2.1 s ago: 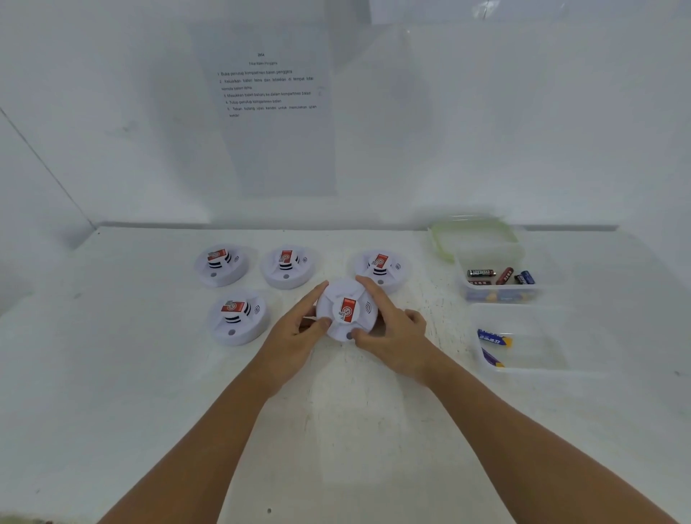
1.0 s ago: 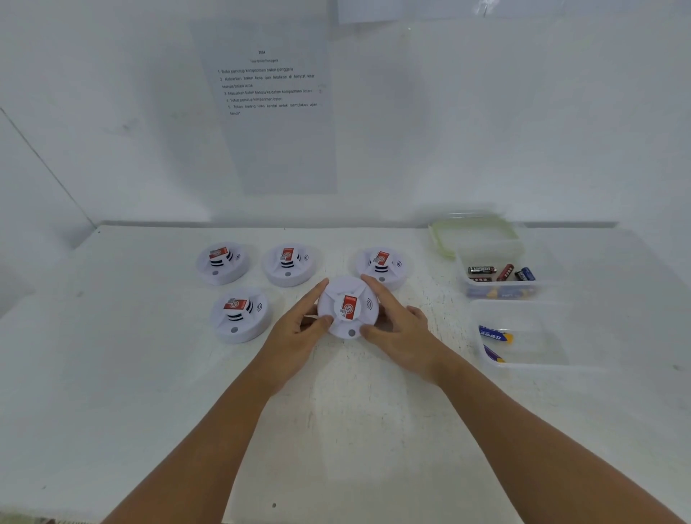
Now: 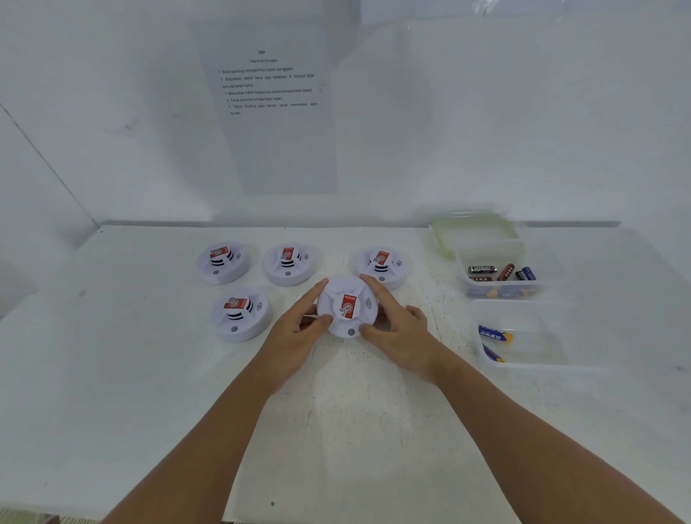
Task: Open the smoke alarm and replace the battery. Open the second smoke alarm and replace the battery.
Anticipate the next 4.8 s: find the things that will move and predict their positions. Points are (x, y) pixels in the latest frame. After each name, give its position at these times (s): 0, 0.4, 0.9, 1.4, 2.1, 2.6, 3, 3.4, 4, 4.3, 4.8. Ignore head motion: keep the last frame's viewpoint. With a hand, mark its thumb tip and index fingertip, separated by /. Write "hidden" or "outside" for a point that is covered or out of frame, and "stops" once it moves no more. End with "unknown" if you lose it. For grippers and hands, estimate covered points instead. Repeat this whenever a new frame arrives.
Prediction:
white round smoke alarm: (348, 306) (347, 306) (348, 306) (348, 306) (347, 306) (331, 309) (329, 310) (327, 312) stops
white round smoke alarm: (240, 314) (240, 314) (240, 314) (240, 314) (240, 314) (240, 314) (248, 307) (230, 276) (194, 271) (186, 273) (183, 287)
white mounting plate: hidden hidden hidden hidden hidden hidden hidden hidden (209, 270) (202, 272) (201, 283)
left hand: (329, 315)/(326, 282) (329, 316)/(327, 281) (330, 315)/(328, 282) (329, 315)/(327, 281) (329, 314)/(325, 282) (313, 299)/(309, 290) (265, 329)/(254, 271) (253, 303)/(231, 249) (218, 315)/(198, 237) (203, 321)/(194, 236) (188, 334)/(201, 253)
right hand: (360, 323)/(364, 275) (360, 324)/(364, 275) (361, 325)/(363, 275) (361, 324)/(363, 275) (360, 320)/(365, 275) (342, 306)/(352, 280) (287, 288)/(277, 270) (264, 268)/(256, 255) (197, 276)/(192, 239) (191, 292)/(176, 245) (192, 315)/(176, 254)

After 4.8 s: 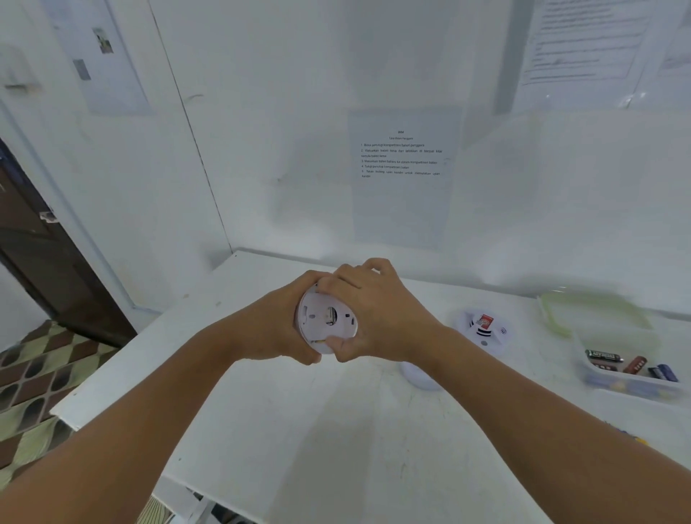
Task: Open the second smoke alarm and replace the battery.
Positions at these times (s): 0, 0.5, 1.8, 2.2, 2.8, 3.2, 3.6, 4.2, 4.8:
white round smoke alarm: (324, 319) (315, 320) (341, 302) (419, 304) (606, 360) (611, 364) (594, 358) (583, 348) (577, 347)
white mounting plate: (328, 317) (332, 311) (341, 367) stops
black AA battery: hidden hidden (358, 302) (443, 306) (690, 378) (659, 464) stops
black AA battery: hidden hidden (354, 301) (424, 301) (585, 353) (588, 359) (575, 351) stops
left hand: (317, 360)/(339, 292) (310, 364)/(331, 298) (344, 347)/(343, 272) (416, 353)/(416, 273) (607, 416)/(596, 319) (613, 421)/(599, 324) (602, 411)/(584, 323) (582, 402)/(582, 322) (574, 397)/(577, 324)
right hand: (325, 343)/(320, 290) (332, 339)/(328, 288) (361, 302)/(357, 287) (439, 305)/(438, 283) (664, 369)/(669, 361) (641, 386)/(639, 377) (605, 373)/(594, 338) (596, 366)/(580, 341) (589, 368)/(574, 339)

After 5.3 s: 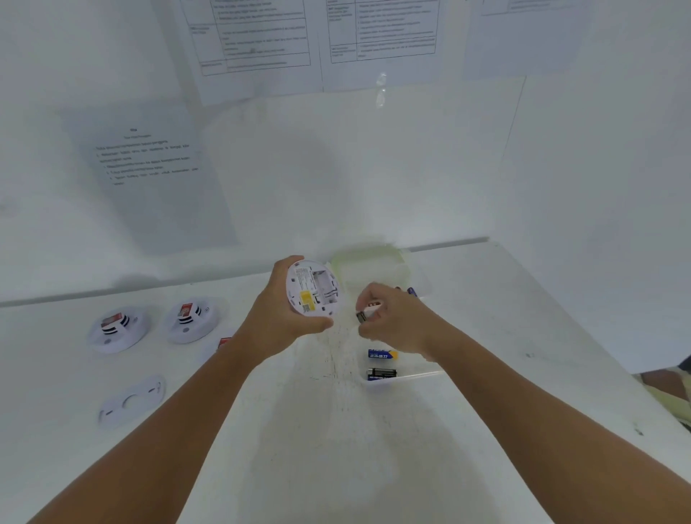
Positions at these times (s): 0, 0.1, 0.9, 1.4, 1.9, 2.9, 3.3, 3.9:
white round smoke alarm: (312, 290) (317, 287) (330, 272) (320, 276) (311, 283) (321, 269) (332, 264) (331, 268)
black AA battery: (367, 313) (371, 339) (382, 363) stops
black and silver AA battery: (372, 296) (372, 296) (372, 296) (361, 273) (326, 275) (333, 267) (343, 262) (342, 267)
dark AA battery: (404, 296) (404, 296) (404, 296) (404, 296) (404, 296) (404, 296) (399, 286) (392, 271)
left hand: (332, 324)/(308, 261) (336, 321)/(311, 258) (347, 303)/(325, 243) (338, 307)/(316, 250) (331, 313)/(311, 255) (339, 301)/(316, 243) (350, 294)/(327, 240) (349, 298)/(325, 242)
right hand: (360, 326)/(357, 308) (370, 348)/(364, 332) (393, 291)/(388, 297) (372, 279)/(371, 276) (326, 262)/(328, 255) (366, 252)/(363, 244) (418, 284)/(413, 285) (392, 275)/(391, 274)

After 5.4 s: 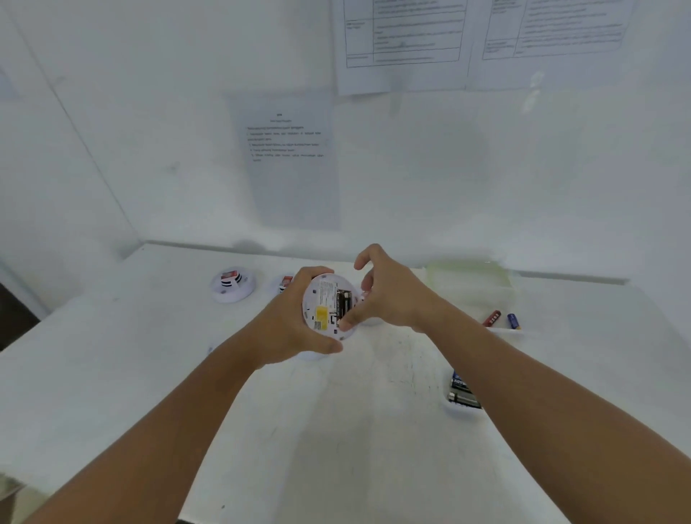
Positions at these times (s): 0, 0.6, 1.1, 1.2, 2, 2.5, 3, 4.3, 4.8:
white round smoke alarm: (330, 307) (173, 300) (157, 308) (159, 308) (199, 305) (210, 306) (204, 306) (208, 299) (220, 308)
white mounting plate: (232, 348) (232, 348) (228, 350) (229, 348) (204, 304) (214, 306) (210, 305) (212, 300) hidden
black and silver AA battery: (341, 306) (183, 300) (166, 308) (167, 309) hidden hidden hidden hidden hidden
dark AA battery: (349, 306) (177, 300) (158, 308) (159, 309) hidden hidden hidden hidden hidden
left hand: (343, 350)/(337, 278) (186, 338)/(180, 272) (164, 344)/(164, 282) (166, 345)/(164, 282) (208, 344)/(213, 275) (222, 347)/(224, 276) (215, 347)/(219, 275) (210, 339)/(221, 275) (235, 339)/(219, 261)
right hand: (343, 329)/(358, 269) (232, 333)/(243, 307) (222, 367)/(229, 334) (224, 365)/(232, 330) (202, 324)/(194, 284) (211, 326)/(204, 285) (206, 325)/(197, 285) (194, 322)/(205, 281) (221, 290)/(226, 264)

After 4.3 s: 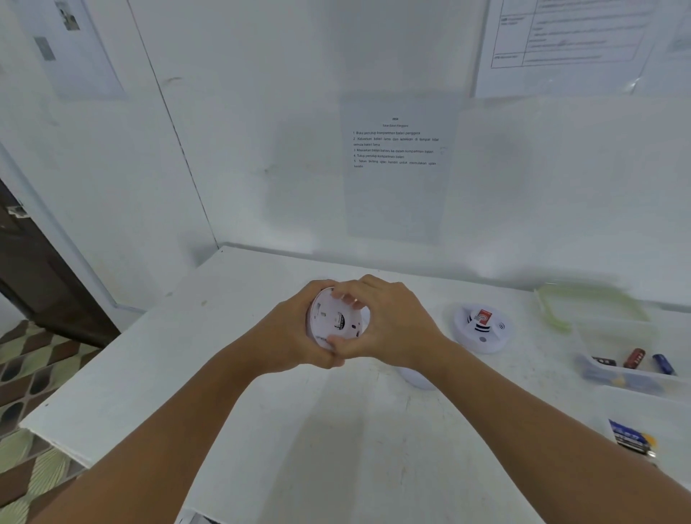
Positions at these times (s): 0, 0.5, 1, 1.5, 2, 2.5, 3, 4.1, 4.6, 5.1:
white round smoke alarm: (337, 318) (352, 329) (340, 328) (332, 334) (335, 340) stops
left hand: (340, 363)/(348, 291) (369, 365)/(347, 276) (323, 322)/(331, 302) (316, 329)/(324, 302) (318, 334)/(325, 306) (321, 339)/(327, 309) stops
right hand: (328, 343)/(332, 296) (358, 310)/(356, 279) (355, 315)/(354, 288) (330, 361)/(351, 308) (338, 366)/(346, 316) (338, 366)/(346, 316) stops

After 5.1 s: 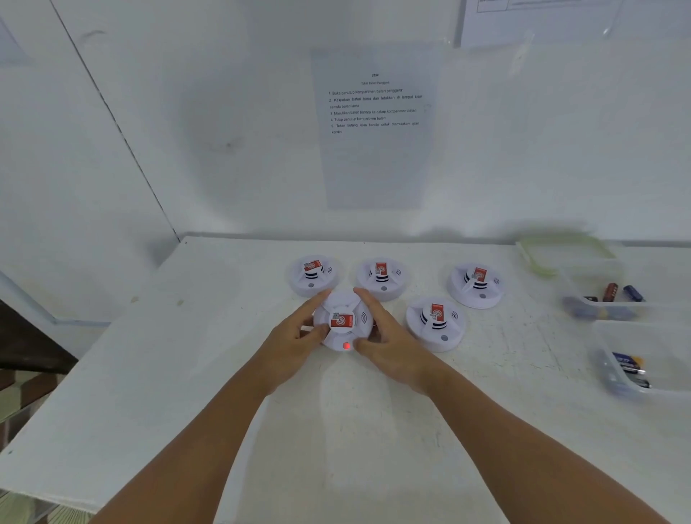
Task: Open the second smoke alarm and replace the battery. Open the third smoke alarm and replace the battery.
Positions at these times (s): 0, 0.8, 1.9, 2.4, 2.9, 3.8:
white round smoke alarm: (313, 274) (313, 274) (313, 274) (312, 270) (309, 249) (271, 236)
left hand: (329, 322)/(329, 289) (329, 322)/(327, 290) (324, 317)/(322, 306) (317, 286)/(302, 254) (322, 274)/(307, 233) (281, 275)/(282, 212)
right hand: (352, 342)/(355, 291) (352, 343)/(353, 293) (343, 324)/(356, 299) (323, 242)/(328, 249) (334, 233)/(331, 239) (278, 249)/(268, 212)

